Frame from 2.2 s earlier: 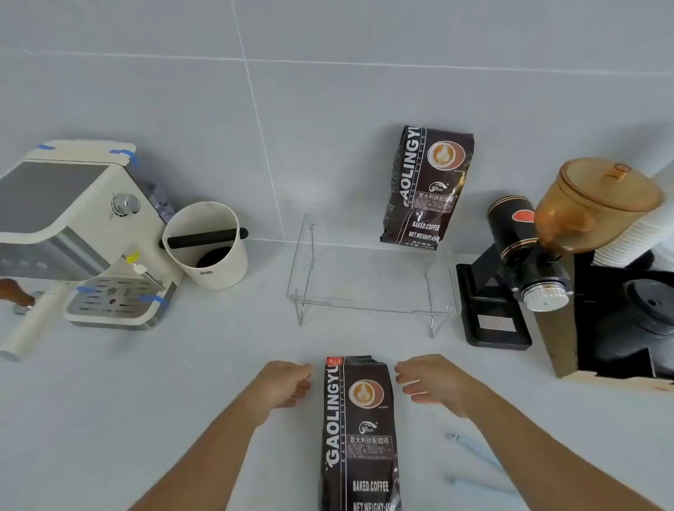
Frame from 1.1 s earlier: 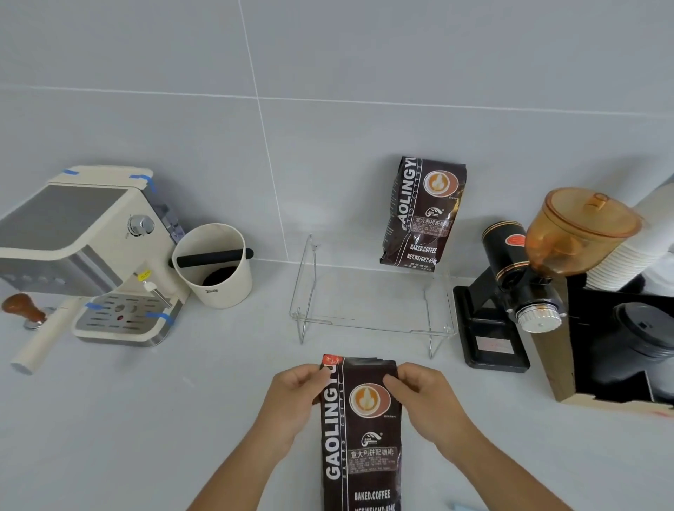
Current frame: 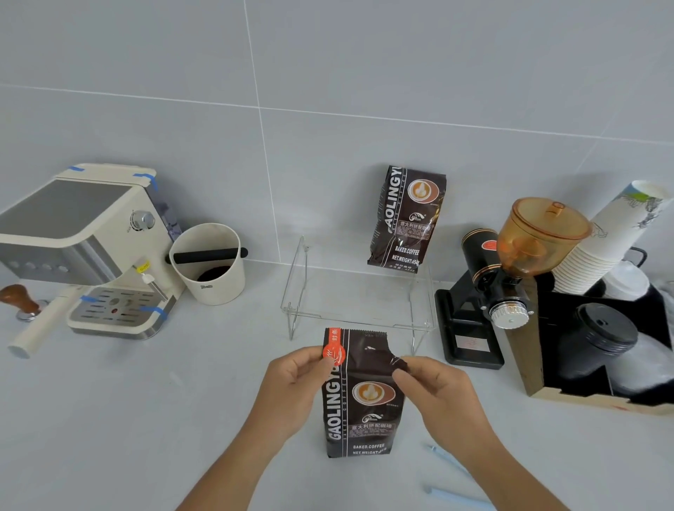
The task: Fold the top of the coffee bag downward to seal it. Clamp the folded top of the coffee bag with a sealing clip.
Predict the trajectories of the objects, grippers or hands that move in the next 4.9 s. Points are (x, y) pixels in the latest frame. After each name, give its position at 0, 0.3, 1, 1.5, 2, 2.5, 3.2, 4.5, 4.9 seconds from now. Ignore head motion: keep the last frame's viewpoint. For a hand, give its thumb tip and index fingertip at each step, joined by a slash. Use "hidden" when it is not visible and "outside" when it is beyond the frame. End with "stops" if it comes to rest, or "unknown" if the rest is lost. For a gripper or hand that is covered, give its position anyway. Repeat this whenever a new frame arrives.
dark brown coffee bag: (362, 400) (362, 400) (360, 406) (360, 407) (360, 410) (362, 413) (363, 423) stops
left hand: (331, 360)/(344, 355) (330, 340)/(340, 352) (342, 369)/(352, 349) (343, 366)/(348, 343) (343, 362)/(350, 360) (337, 368)/(351, 361) (345, 393)/(352, 368) (336, 395)/(346, 395) (332, 395)/(343, 395)
right hand: (394, 375)/(383, 366) (387, 354)/(389, 336) (374, 368)/(368, 347) (373, 367)/(366, 353) (376, 368)/(370, 372) (378, 370)/(372, 365) (373, 404)/(369, 384) (469, 437)/(460, 427) (488, 493)/(482, 481)

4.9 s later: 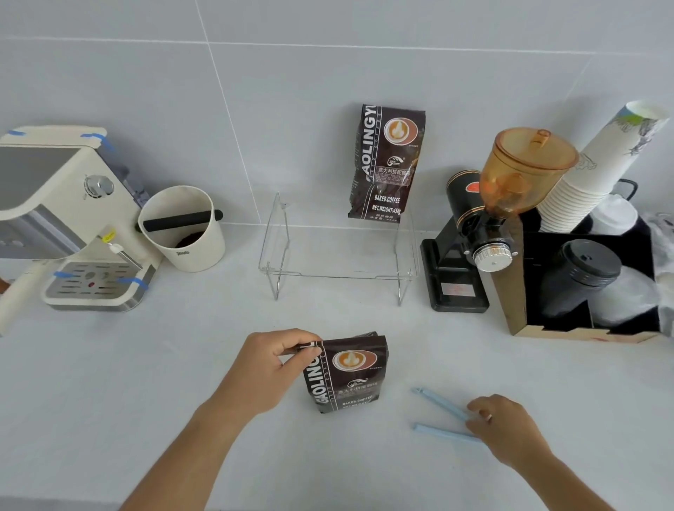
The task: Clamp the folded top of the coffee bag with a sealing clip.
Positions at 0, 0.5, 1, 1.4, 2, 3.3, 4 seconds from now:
light blue sealing clip: (450, 418) (457, 412) (493, 333) (404, 347) (344, 383) (315, 370) (315, 378)
left hand: (312, 348)/(322, 347) (312, 344)/(323, 342) (312, 343)/(322, 337) (308, 348)/(319, 338) (310, 345)/(323, 344) (294, 353)/(291, 336) (294, 350)/(267, 358)
right hand: (470, 425)/(466, 415) (479, 418)/(479, 424) (470, 341)/(465, 341) (396, 323)/(399, 329) (377, 361)/(367, 339) (373, 345)/(365, 341) (375, 349)/(371, 344)

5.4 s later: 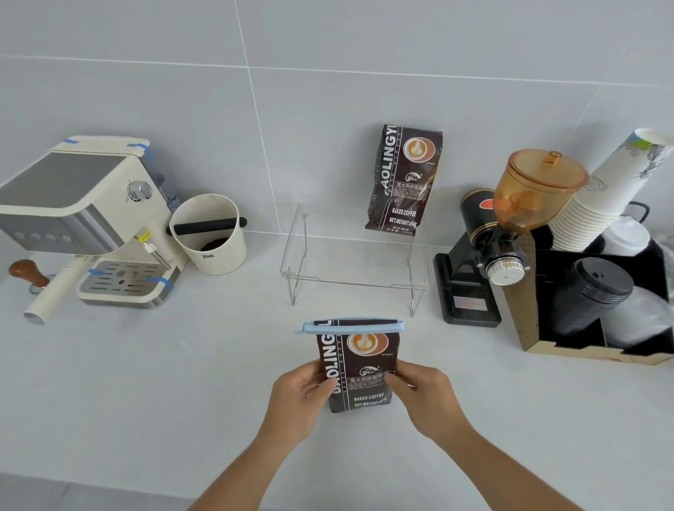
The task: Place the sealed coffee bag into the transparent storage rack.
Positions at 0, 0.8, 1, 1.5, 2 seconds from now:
dark brown coffee bag: (359, 365) (341, 201) (337, 167) (329, 165) (332, 178)
light blue sealing clip: (352, 328) (333, 134) (333, 97) (325, 113) (330, 136)
left hand: (331, 381)/(340, 362) (305, 221)/(312, 198) (302, 184)/(310, 160) (303, 175)/(313, 157) (311, 185)/(318, 174)
right hand: (390, 376)/(375, 364) (379, 215)/(364, 202) (372, 182)/(355, 170) (356, 176)/(342, 168) (353, 187)/(339, 176)

